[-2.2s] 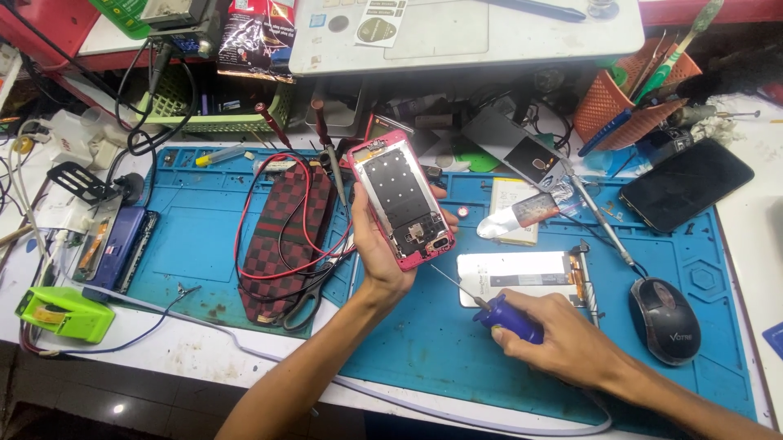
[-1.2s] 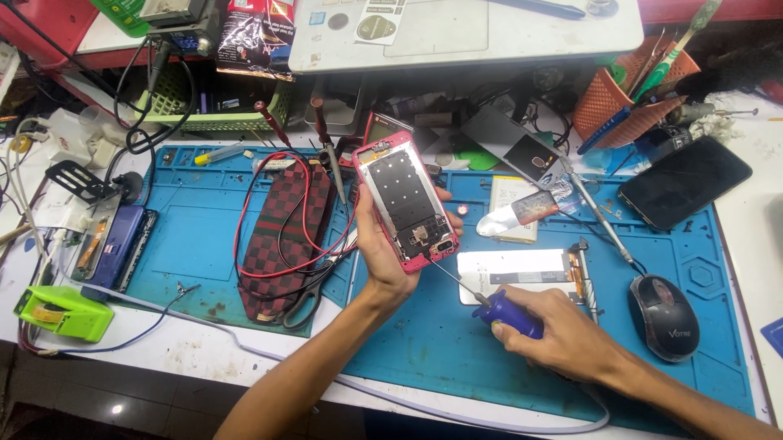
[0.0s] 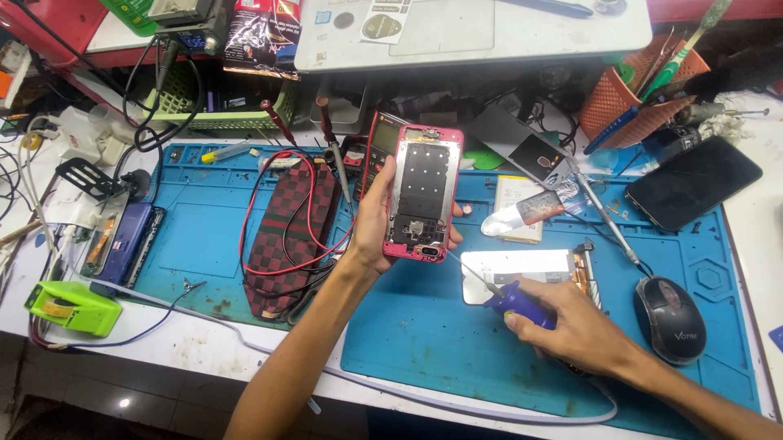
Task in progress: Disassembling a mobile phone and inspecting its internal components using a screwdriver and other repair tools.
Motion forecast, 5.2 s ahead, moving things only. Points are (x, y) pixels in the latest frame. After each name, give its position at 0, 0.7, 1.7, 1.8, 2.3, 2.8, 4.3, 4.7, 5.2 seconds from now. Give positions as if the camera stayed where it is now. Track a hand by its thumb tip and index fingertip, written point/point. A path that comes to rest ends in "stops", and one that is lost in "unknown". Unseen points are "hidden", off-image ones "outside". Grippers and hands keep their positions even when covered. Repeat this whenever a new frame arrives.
opened pink phone body: (423, 193) (418, 191) (423, 195) (424, 197) (431, 202) (437, 205) (458, 260) (451, 281) (453, 287)
blue corded rotary tool: (526, 307) (525, 309) (523, 312) (523, 312) (519, 315) (516, 322) (577, 301) (579, 305) (544, 328)
left hand: (392, 159)/(456, 181) (384, 158)/(450, 183) (393, 161)/(456, 185) (393, 162)/(457, 187) (401, 165)/(463, 185) (403, 172)/(467, 190) (469, 217)/(468, 203) (483, 230)/(467, 241) (482, 226)/(480, 229)
right hand: (506, 318)/(496, 307) (504, 324)/(499, 317) (500, 328)/(495, 320) (499, 328)/(498, 324) (498, 333)/(491, 314) (497, 341)/(487, 317) (568, 260)/(538, 257) (565, 256)/(535, 265) (514, 294)/(508, 310)

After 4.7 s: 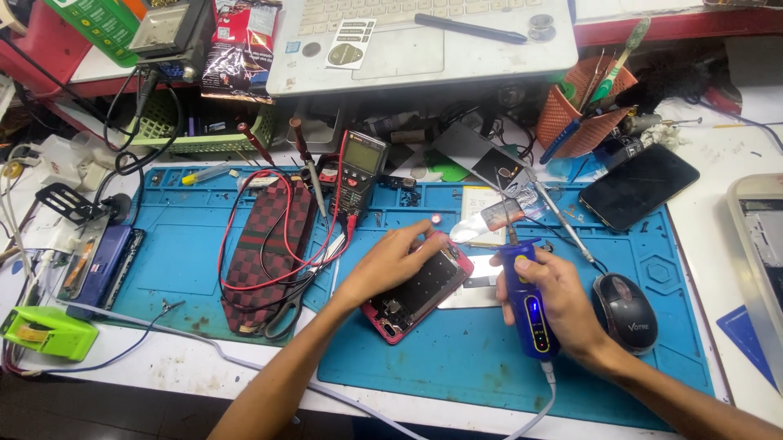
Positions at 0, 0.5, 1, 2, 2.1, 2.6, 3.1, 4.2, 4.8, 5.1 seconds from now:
opened pink phone body: (418, 287) (420, 292) (420, 292) (420, 292) (420, 292) (420, 292) (420, 292) (420, 292) (434, 285) (438, 286)
blue corded rotary tool: (529, 299) (504, 325) (494, 324) (501, 323) (503, 323) (506, 280) (462, 328) (212, 248) stops
black precision screwdriver: (552, 277) (552, 277) (552, 277) (552, 277) (552, 277) (552, 277) (552, 277) (525, 239) (517, 230) (492, 239)
left hand: (446, 237)/(433, 250) (441, 232)/(441, 235) (431, 225)/(419, 234) (431, 197)/(414, 196) (428, 195)/(424, 202) (473, 254)/(475, 248) (479, 349)/(466, 299) (421, 295)/(392, 252) (437, 325)/(443, 261) (445, 320)/(453, 259)
right hand: (517, 256)/(494, 268) (476, 296)/(473, 312) (475, 298)/(458, 314) (492, 295)/(471, 315) (494, 294)/(471, 315) (521, 257)/(488, 258) (464, 321)/(449, 283) (520, 239)/(516, 226) (509, 235)/(515, 209) (492, 239)/(504, 207)

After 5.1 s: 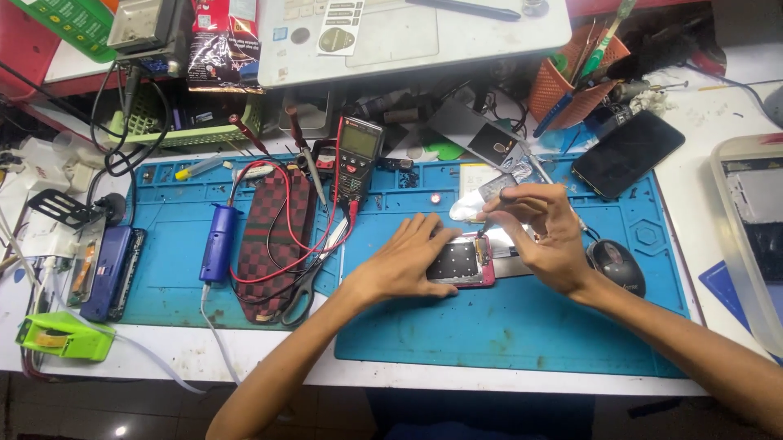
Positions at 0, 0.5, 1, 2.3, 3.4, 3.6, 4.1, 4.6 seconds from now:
left hand: (451, 294)/(455, 235) (458, 290)/(462, 230) (459, 291)/(463, 231) (458, 291)/(464, 230) (461, 291)/(464, 233) (469, 279)/(463, 235) (469, 252)/(465, 233) (476, 248)/(468, 229)
right hand: (493, 217)/(505, 187) (496, 212)/(509, 188) (493, 212)/(504, 191) (497, 211)/(505, 196) (488, 216)/(501, 203) (490, 211)/(500, 194) (485, 226)/(495, 206) (491, 220)/(505, 203)

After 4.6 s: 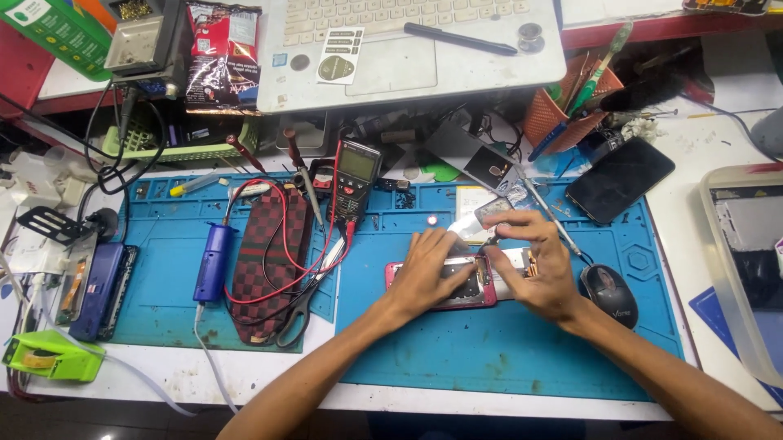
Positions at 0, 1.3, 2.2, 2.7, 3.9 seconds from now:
black precision screwdriver: (492, 242) (507, 237) (497, 239) stops
left hand: (472, 271)/(465, 252) (429, 220)/(434, 216) (469, 278)/(465, 255) stops
right hand: (488, 247)/(502, 232) (512, 238)/(526, 219) (488, 244)/(503, 231) (497, 241)/(504, 228) (499, 239)/(508, 225)

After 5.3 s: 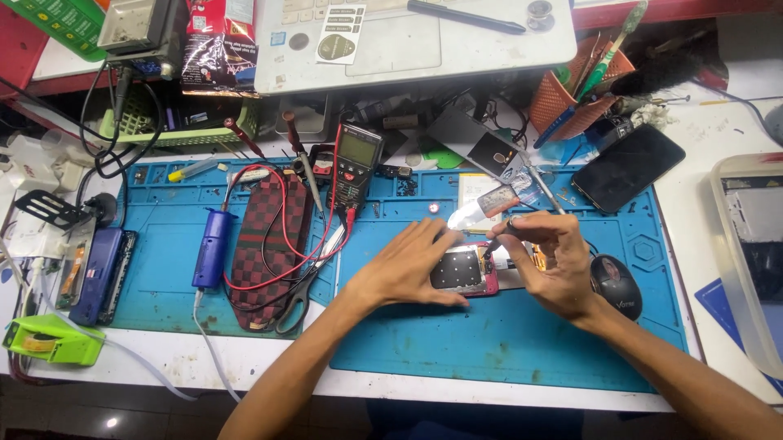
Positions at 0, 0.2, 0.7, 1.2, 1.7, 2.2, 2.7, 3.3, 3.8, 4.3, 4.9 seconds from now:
black precision screwdriver: (499, 238) (494, 241) (498, 247) (494, 248) (490, 248) (490, 246) (489, 243) (487, 248) (498, 247) (499, 251) (499, 244)
left hand: (462, 304)/(463, 242) (459, 305)/(460, 245) (459, 304)/(461, 245) (460, 303)/(460, 245) (475, 280)/(473, 248) (472, 267)/(472, 254) (471, 267)/(472, 255) (471, 267)/(471, 258) (437, 213)/(442, 208) (469, 308)/(472, 247) (479, 288)/(463, 234)
right hand: (501, 242)/(517, 220) (495, 244)/(507, 222) (501, 249)/(516, 236) (488, 260)/(507, 242) (492, 258)/(507, 243) (492, 254)/(505, 247) (490, 253)/(495, 242) (492, 258)/(496, 241) (501, 249)/(515, 231) (502, 252)/(512, 232) (508, 246)/(519, 227)

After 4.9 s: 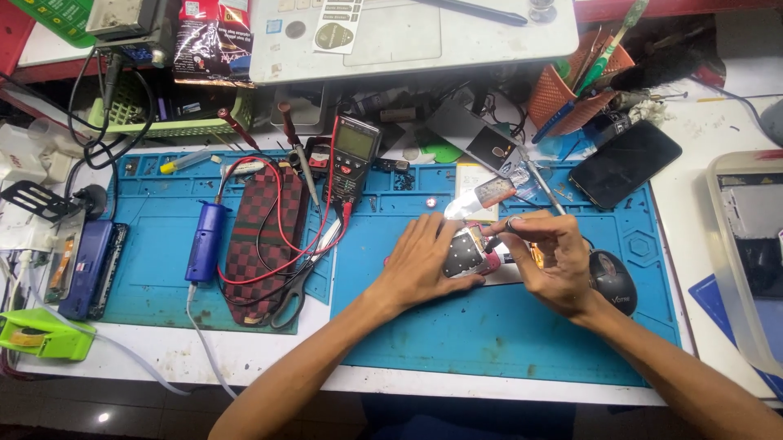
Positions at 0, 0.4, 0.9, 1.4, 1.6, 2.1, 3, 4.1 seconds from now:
left hand: (476, 283)/(462, 228) (477, 283)/(462, 227) (479, 283)/(463, 227) (479, 283)/(462, 227) (478, 283)/(461, 228) (479, 289)/(462, 227) (464, 243)/(461, 237) (466, 278)/(469, 221)
right hand: (507, 240)/(518, 222) (501, 238)/(512, 222) (502, 238)/(513, 227) (492, 252)/(504, 243) (489, 250)/(503, 235) (492, 246)/(507, 228) (518, 233)/(546, 221) (509, 230)/(524, 214)

